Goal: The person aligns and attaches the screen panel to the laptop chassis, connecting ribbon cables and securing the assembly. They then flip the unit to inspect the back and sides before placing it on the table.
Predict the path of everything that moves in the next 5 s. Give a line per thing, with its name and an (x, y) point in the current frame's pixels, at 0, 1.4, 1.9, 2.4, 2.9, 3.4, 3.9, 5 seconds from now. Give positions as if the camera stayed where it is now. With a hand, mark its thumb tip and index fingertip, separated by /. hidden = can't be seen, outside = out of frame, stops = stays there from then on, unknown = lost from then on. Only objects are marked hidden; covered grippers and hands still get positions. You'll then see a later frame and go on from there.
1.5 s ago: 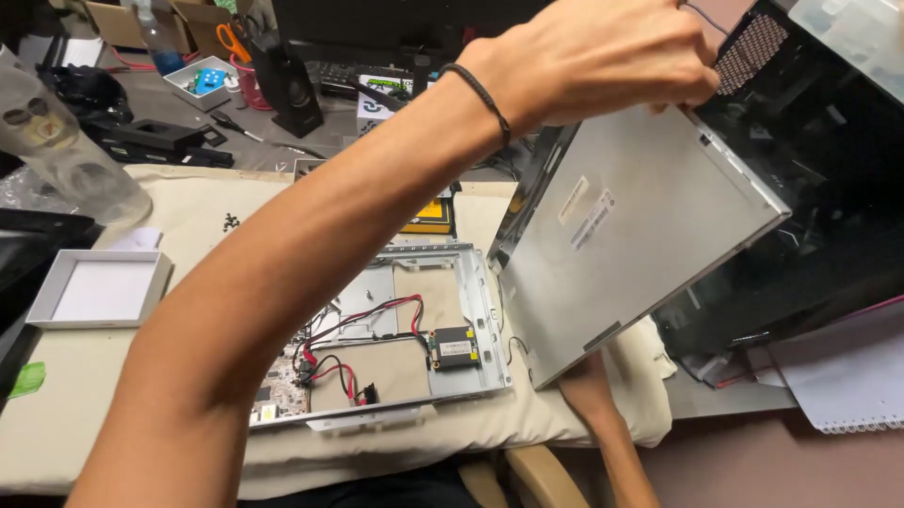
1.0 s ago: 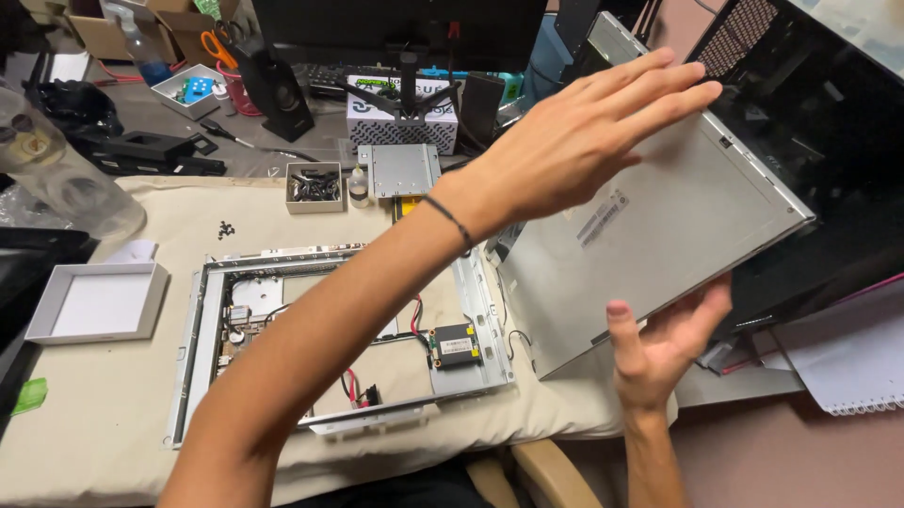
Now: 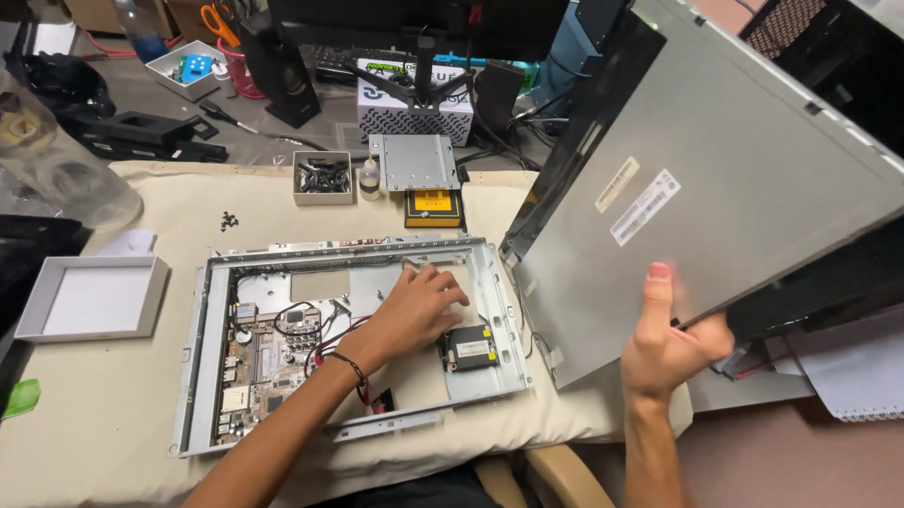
left hand: (459, 319)/(460, 307) (503, 315)/(497, 312) (499, 319)/(489, 322) (518, 355)/(499, 339) (511, 348)/(505, 344) (501, 328)/(500, 346) (508, 328)/(503, 349) (521, 369)/(488, 346)
right hand: (660, 265)/(673, 268) (667, 286)/(669, 293) (663, 288)/(664, 294) (658, 286)/(659, 290) (657, 287)/(658, 291) (655, 287)/(655, 292) (654, 287)/(656, 293) (649, 291)/(640, 334)

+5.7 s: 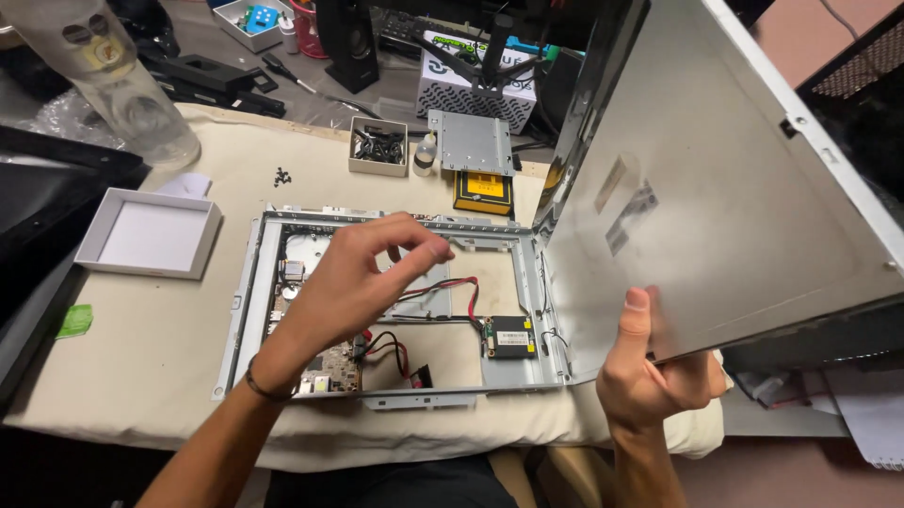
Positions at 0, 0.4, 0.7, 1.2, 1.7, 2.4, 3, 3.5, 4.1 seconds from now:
LCD screen panel: (692, 205) (494, 210) (405, 282) (416, 246) (415, 249) (409, 252) (366, 291) (360, 310) (384, 302)
black display cable: (342, 280) (342, 280) (340, 278) (337, 275) (358, 292) (375, 281) hidden hidden hidden
left hand: (444, 248)/(453, 263) (238, 132)/(346, 132) (222, 185)/(291, 172) (298, 315)/(329, 292) (335, 290)/(349, 285) (367, 283)/(361, 276) (265, 258)/(284, 262) (230, 309)/(255, 306) (249, 298)/(248, 312)
right hand: (642, 293)/(652, 297) (538, 322)/(537, 290) (458, 357)/(430, 328) (473, 350)/(457, 318) (474, 344)/(454, 317) (463, 357)/(448, 319) (406, 357)/(383, 336) (362, 368)/(343, 357) (373, 397)/(375, 345)

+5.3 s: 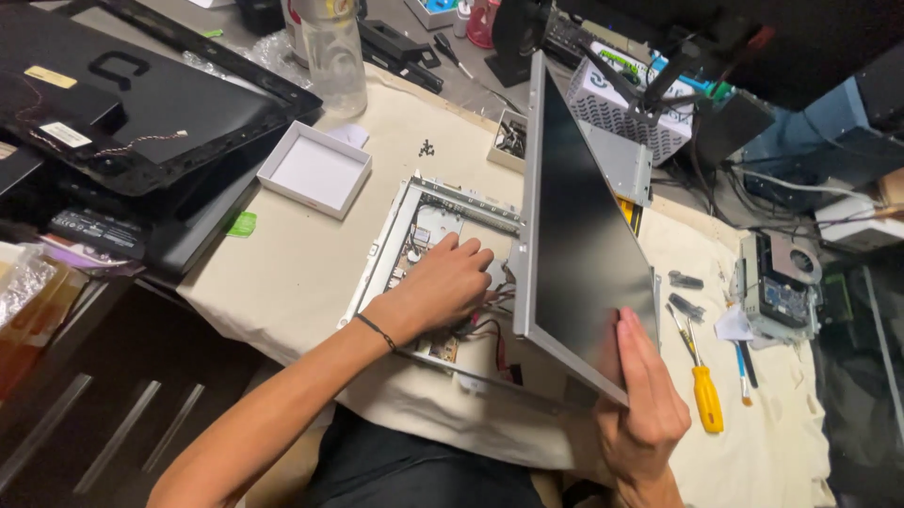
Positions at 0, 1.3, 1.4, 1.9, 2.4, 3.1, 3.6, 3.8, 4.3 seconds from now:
LCD screen panel: (586, 247) (622, 226) (624, 226) (616, 226) (612, 227) (520, 285) (525, 286) (522, 286) (533, 282)
black display cable: (494, 289) (486, 240) (490, 241) (494, 234) (478, 236) hidden hidden hidden hidden
left hand: (494, 298)/(464, 290) (449, 243)/(456, 244) (445, 244)/(466, 242) (497, 232)/(484, 235) (451, 239)/(465, 229) (388, 177)/(411, 198) (403, 219)/(403, 203) (416, 222)/(407, 203) (423, 212)/(421, 194)
right hand: (634, 370)/(619, 326) (651, 351)/(652, 316) (649, 350)/(656, 317) (649, 352)/(650, 317) (649, 358)/(646, 316) (580, 362)/(541, 327) (545, 351)/(525, 328) (558, 362)/(528, 327) (546, 347)/(539, 330)

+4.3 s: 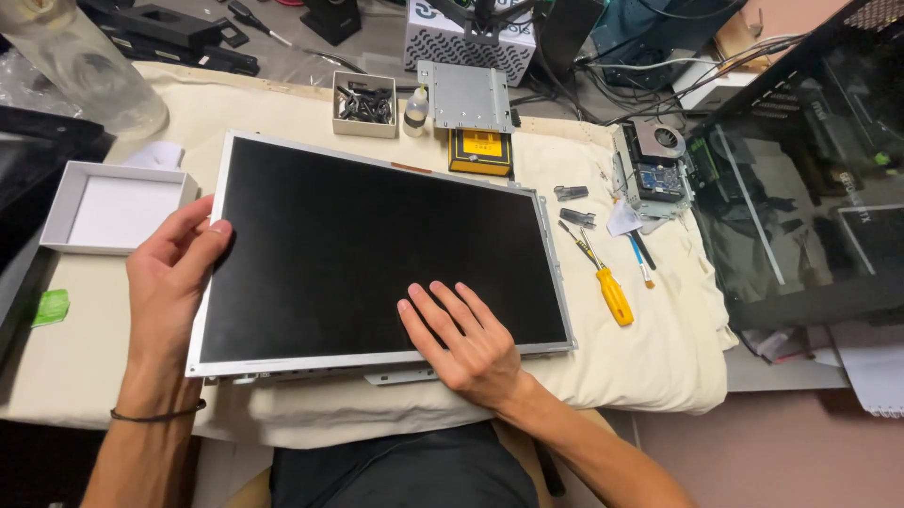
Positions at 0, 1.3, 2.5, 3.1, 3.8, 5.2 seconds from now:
LCD screen panel: (384, 257) (394, 260) (415, 278) (413, 278) (410, 284) (404, 282)
metal computer chassis: (395, 374) (395, 374) (395, 374) (395, 374) (395, 374) (400, 282)
left hand: (227, 224)/(227, 201) (236, 239)/(233, 213) (237, 250)/(238, 242) (248, 247)/(230, 251) (233, 242)/(224, 258) (206, 178)/(260, 177)
right hand: (416, 320)/(403, 306) (521, 202)/(524, 180) (533, 185)/(523, 178) (523, 184)/(521, 179) (518, 183)/(520, 183) (589, 188)/(536, 190)

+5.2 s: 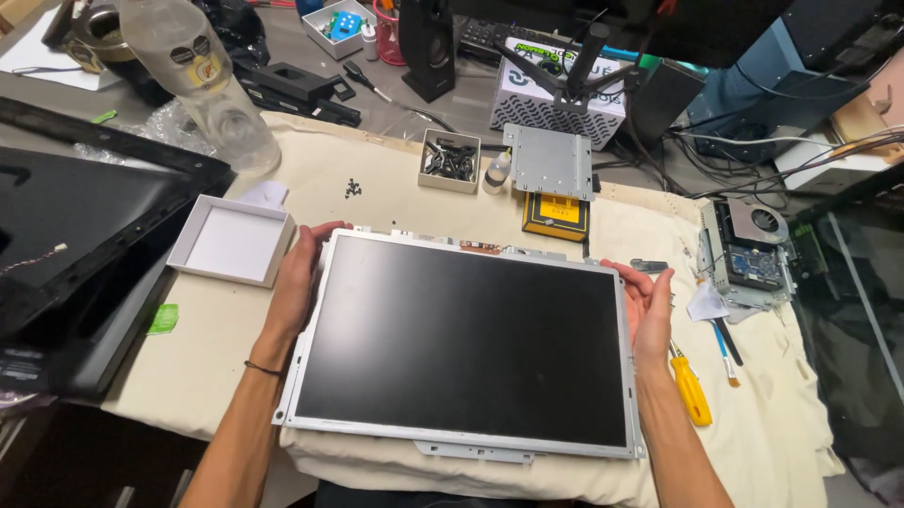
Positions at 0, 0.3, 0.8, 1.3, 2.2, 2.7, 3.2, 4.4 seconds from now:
left hand: (304, 225)/(348, 223) (315, 228)/(344, 224) (346, 224)/(350, 220) (342, 228)/(345, 218) (327, 241)/(329, 220) (343, 266)/(335, 291) (338, 232)/(342, 239) (332, 233)/(337, 233)
right hand: (673, 271)/(613, 262) (654, 269)/(615, 266) (603, 259)/(592, 261) (606, 266)/(596, 264) (618, 270)/(600, 262) (611, 272)/(595, 264) (612, 273)/(595, 263) (625, 273)/(607, 261)

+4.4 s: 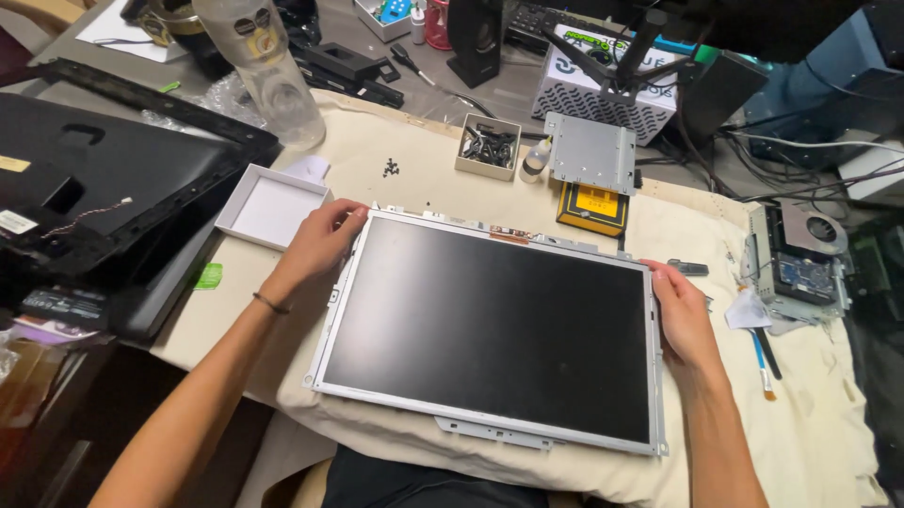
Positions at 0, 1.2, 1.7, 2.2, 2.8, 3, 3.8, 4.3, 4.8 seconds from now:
LCD screen panel: (494, 327) (491, 325) (493, 343) (486, 356) hidden hidden hidden hidden hidden
metal computer chassis: (494, 339) (489, 338) (492, 355) (492, 417) (477, 326) (481, 330) (478, 330) (480, 326) (480, 322)
left hand: (365, 212)/(370, 213) (337, 287)/(362, 268) (319, 283)/(348, 272) (229, 350)/(289, 300) (339, 293)/(318, 319) (350, 291)/(327, 321) (351, 293)/(294, 324) (344, 340)/(342, 302) (339, 388)/(335, 305)
right hand: (658, 271)/(639, 258) (669, 335)/(646, 313) (692, 353)/(663, 330) (724, 406)/(719, 391) (632, 357)/(617, 381) (630, 359)/(628, 391) (623, 356)/(663, 406) (624, 398)/(645, 399) (610, 445)/(643, 382)

